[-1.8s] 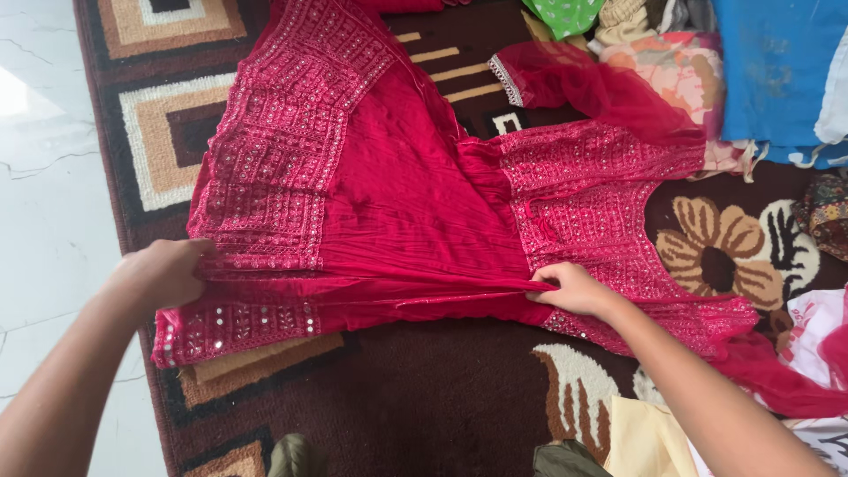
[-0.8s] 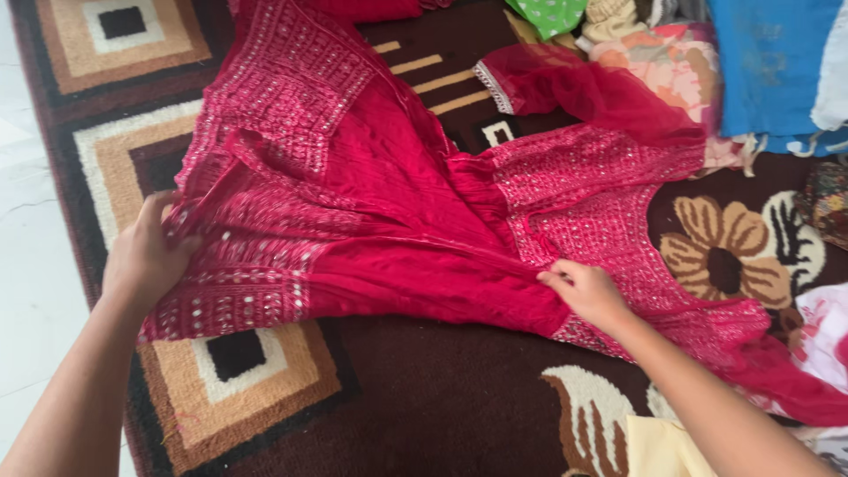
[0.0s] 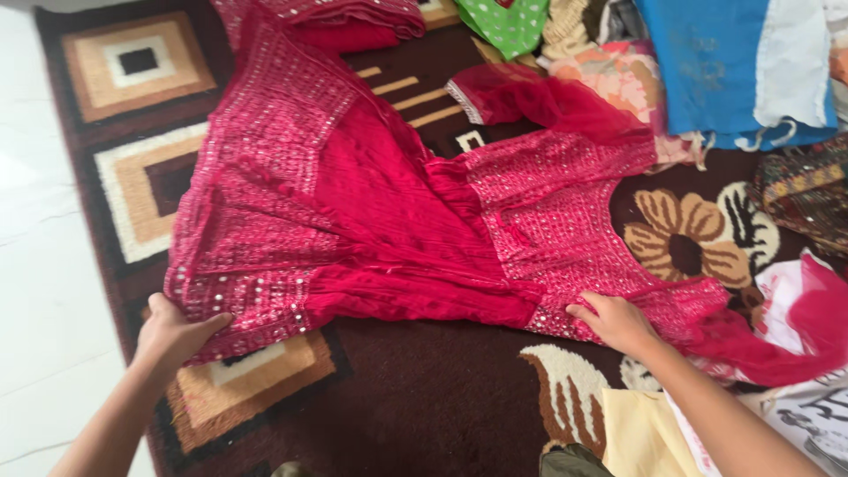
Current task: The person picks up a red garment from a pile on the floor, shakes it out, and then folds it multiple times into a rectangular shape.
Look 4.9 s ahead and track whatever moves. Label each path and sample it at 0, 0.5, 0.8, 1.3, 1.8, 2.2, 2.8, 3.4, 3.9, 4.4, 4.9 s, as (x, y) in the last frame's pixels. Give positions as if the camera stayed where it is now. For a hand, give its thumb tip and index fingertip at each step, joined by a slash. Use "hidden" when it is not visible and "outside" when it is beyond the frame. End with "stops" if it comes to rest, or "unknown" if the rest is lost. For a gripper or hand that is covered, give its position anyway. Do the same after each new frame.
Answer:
red embroidered dress: (457, 241) (452, 263) (458, 281) (451, 284) (439, 284) (427, 289) (421, 291) (426, 298) (417, 303) (427, 306) (438, 316)
left hand: (228, 315)/(172, 307) (181, 404)/(177, 389) (176, 414)/(170, 421) (195, 285)/(154, 288) (209, 286)/(185, 284) (201, 283)/(168, 255) (93, 292)/(159, 309) (140, 315)/(129, 306) unknown
right hand: (570, 309)/(584, 302) (573, 318)/(607, 325) (567, 335)/(594, 334) (440, 224)/(448, 207) (321, 159)/(357, 123) (267, 141)/(271, 137) (266, 337)/(228, 336) (365, 272)/(341, 232) (608, 171)/(598, 151) (568, 160)/(589, 128) (631, 168)/(630, 161)

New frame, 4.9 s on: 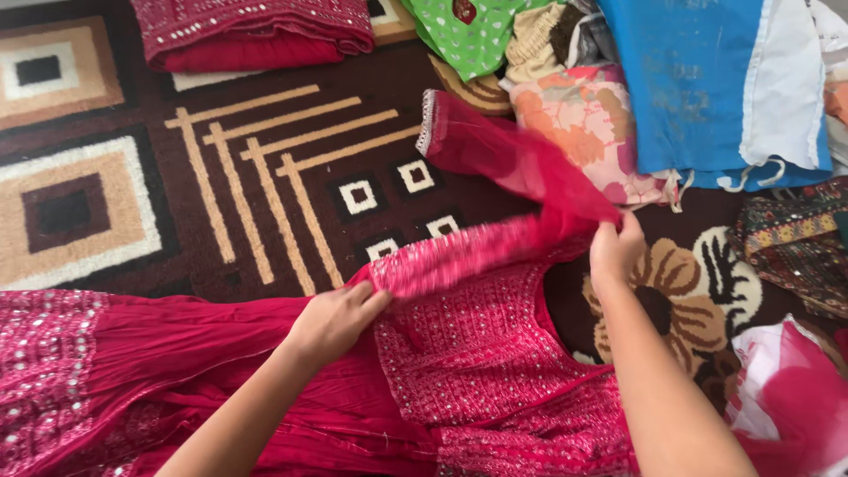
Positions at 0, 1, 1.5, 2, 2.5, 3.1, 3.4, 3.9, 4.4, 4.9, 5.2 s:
red embroidered dress: (358, 384) (379, 372) (379, 377) (389, 385) (374, 378) (377, 387) (375, 380) (375, 361) (380, 364) (390, 371) (394, 373)
left hand: (362, 308)/(380, 288) (455, 304)/(455, 261) (458, 307)/(452, 262) (500, 273)/(499, 235) (489, 312)/(498, 301) (556, 444)/(538, 406) (564, 390)/(562, 368) (536, 330)/(539, 281) (539, 328)/(548, 291) outside/(692, 429) outside/(687, 429)
right hand: (600, 220)/(600, 211) (566, 197)/(595, 158) (603, 199)/(607, 192) (623, 256)/(630, 266) (602, 284)/(601, 277) (644, 272)/(626, 277) (618, 333)/(626, 341) (787, 467)/(795, 454) outside outside/(733, 432) (734, 470)/(743, 438)

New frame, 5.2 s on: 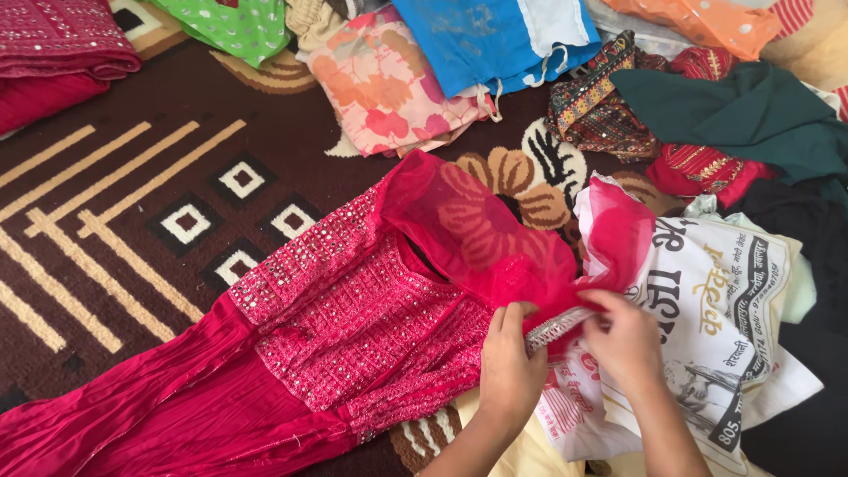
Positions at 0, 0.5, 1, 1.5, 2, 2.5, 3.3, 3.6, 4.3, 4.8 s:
red embroidered dress: (245, 395) (245, 398) (234, 416) (234, 410) (225, 409) (221, 415) (230, 417) (244, 418) (248, 410) (241, 414)
left hand: (535, 352)/(529, 308) (515, 366)/(468, 309) (280, 349)/(287, 349) (161, 363)/(165, 358) (171, 362)/(127, 342) (197, 359)/(172, 330) (296, 360)/(260, 317) (399, 423)/(397, 393) (398, 378)/(368, 354) (340, 347)/(302, 330)
right hand: (586, 320)/(584, 291) (511, 325)/(491, 297) (435, 232)/(426, 199) (363, 206)/(366, 187) (392, 164)/(411, 146) (397, 172)/(399, 153) (442, 197)/(449, 187) (510, 284)/(527, 267) (533, 300)/(515, 262) (462, 215)/(449, 202)

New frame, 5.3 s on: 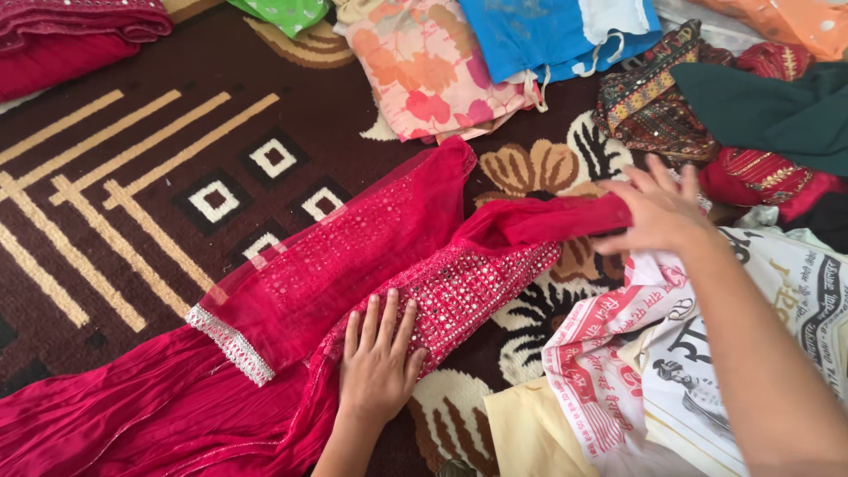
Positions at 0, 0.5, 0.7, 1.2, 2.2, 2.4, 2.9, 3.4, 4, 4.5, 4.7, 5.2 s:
red embroidered dress: (258, 397) (259, 403) (258, 404) (246, 411) (247, 400) (249, 399) (248, 394) (268, 384) (267, 400) (248, 420) stops
left hand: (423, 348)/(408, 301) (386, 318)/(404, 303) (415, 323)/(391, 312) (412, 323)/(401, 315) (359, 388)/(320, 345) (328, 381)/(319, 357) (323, 351)/(310, 335) (441, 207)/(430, 210) (320, 368)/(284, 360) (312, 402)/(281, 392) (325, 404)/(281, 370) (333, 386)/(323, 388)
right hand: (601, 235)/(605, 183) (486, 357)/(479, 331) (493, 317)/(497, 300) (419, 354)/(415, 337) (519, 225)/(505, 224) (517, 224)/(508, 221) (519, 228)/(510, 234) (534, 237)/(511, 237) (436, 233)/(441, 216) (411, 232)/(421, 229) stops

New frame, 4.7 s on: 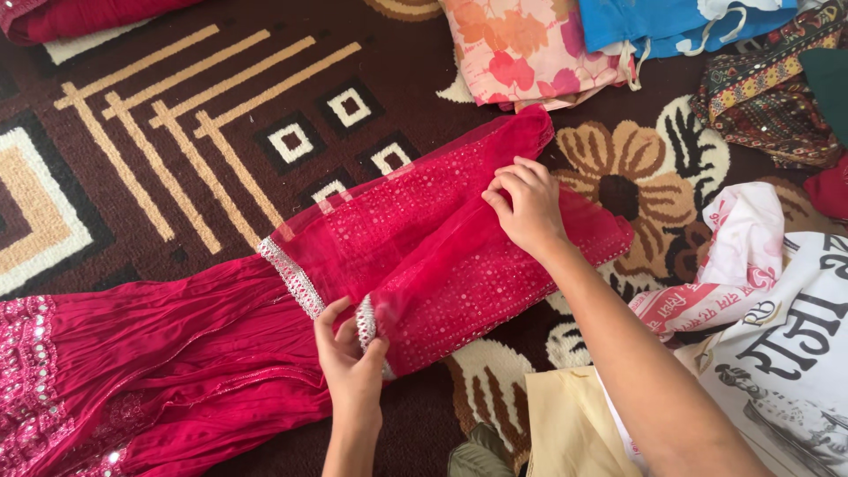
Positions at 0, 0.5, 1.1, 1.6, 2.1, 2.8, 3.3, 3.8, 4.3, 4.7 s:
red embroidered dress: (318, 338) (320, 335) (323, 333) (321, 333) (321, 333) (313, 330) (291, 341) (291, 341) (290, 335) (274, 334)
left hand: (383, 338)/(347, 300) (391, 325)/(379, 326) (382, 326)/(363, 298) (378, 351)/(345, 305) (360, 325)/(344, 309) (418, 354)/(386, 299) (198, 396)/(214, 342) outside/(41, 420) outside outside
right hand: (484, 195)/(496, 192) (483, 194)/(493, 192) (479, 193)/(490, 192) (445, 241)/(459, 206) (437, 294)/(449, 228) (438, 286)/(465, 224) (434, 289)/(458, 231) (326, 364)/(334, 326) (239, 366)/(244, 345) (177, 351)/(203, 344)

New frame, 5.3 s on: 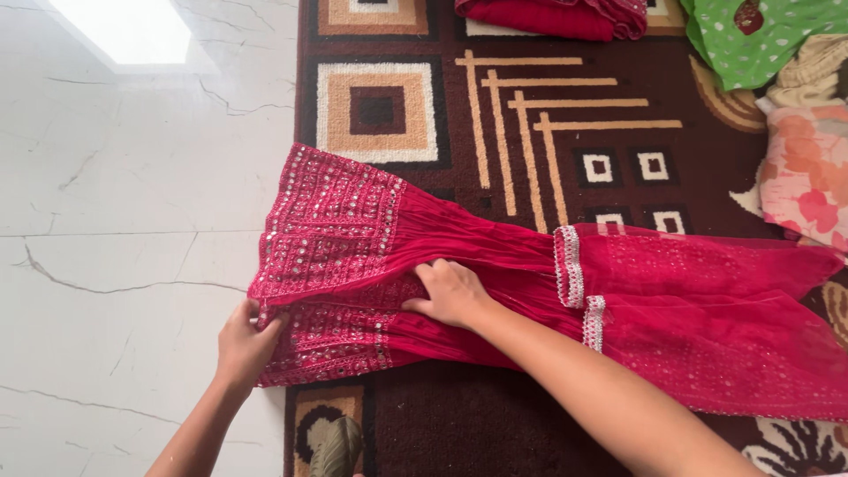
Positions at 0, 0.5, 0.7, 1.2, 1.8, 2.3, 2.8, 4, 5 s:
left hand: (285, 312)/(265, 313) (279, 293)/(268, 281) (285, 290)/(257, 266) (269, 238)/(276, 228) (290, 314)/(294, 305) (299, 281)/(281, 275) (300, 278)/(293, 275) (329, 254)/(327, 203) (301, 199)/(309, 183)
right hand: (404, 311)/(423, 274) (392, 242)/(393, 233) (390, 257)/(395, 239) (376, 266)/(384, 268) (371, 323)/(382, 310) (377, 267)/(384, 261) (367, 305)/(384, 255) (372, 259)/(383, 215) (410, 210)/(401, 209)

